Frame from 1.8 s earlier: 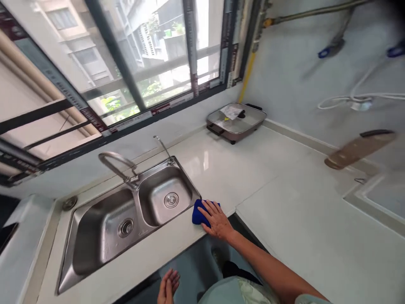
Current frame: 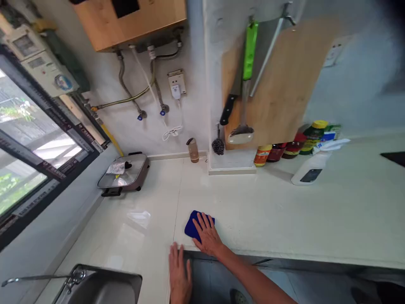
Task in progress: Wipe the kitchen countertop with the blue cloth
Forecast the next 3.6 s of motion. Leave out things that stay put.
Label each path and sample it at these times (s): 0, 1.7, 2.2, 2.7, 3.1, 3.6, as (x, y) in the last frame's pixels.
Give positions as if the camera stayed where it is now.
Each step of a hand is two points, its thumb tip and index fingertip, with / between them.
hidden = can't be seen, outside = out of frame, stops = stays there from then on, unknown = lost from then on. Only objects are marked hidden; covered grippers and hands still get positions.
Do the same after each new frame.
blue cloth: (198, 225) (177, 169) (178, 163) (178, 181) (203, 209) (212, 214)
left hand: (184, 263)/(181, 246) (185, 168)/(182, 163) (185, 161)/(181, 157) (186, 182)/(183, 175) (216, 216)/(210, 201) (216, 224)/(224, 212)

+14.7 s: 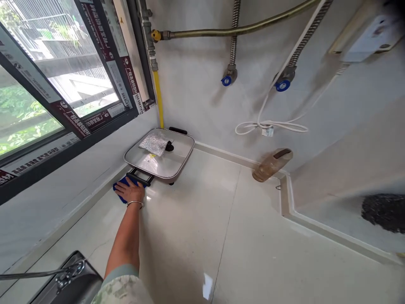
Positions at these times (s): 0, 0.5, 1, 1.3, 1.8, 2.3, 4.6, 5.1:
blue cloth: (128, 187) (170, 208) (272, 271) outside outside outside outside outside
left hand: (138, 184)/(126, 181) (180, 210)/(173, 197) (298, 303)/(297, 268) outside outside (294, 263)/(283, 241) unknown

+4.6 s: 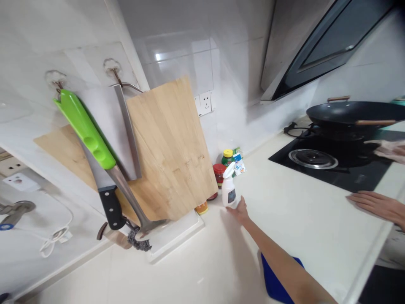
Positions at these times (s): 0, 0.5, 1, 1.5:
blue cloth: (280, 277) (290, 267) (274, 236) (218, 245)
right hand: (227, 205)/(241, 195) (278, 278)/(274, 253) (258, 236)/(264, 223) (205, 253)/(207, 234)

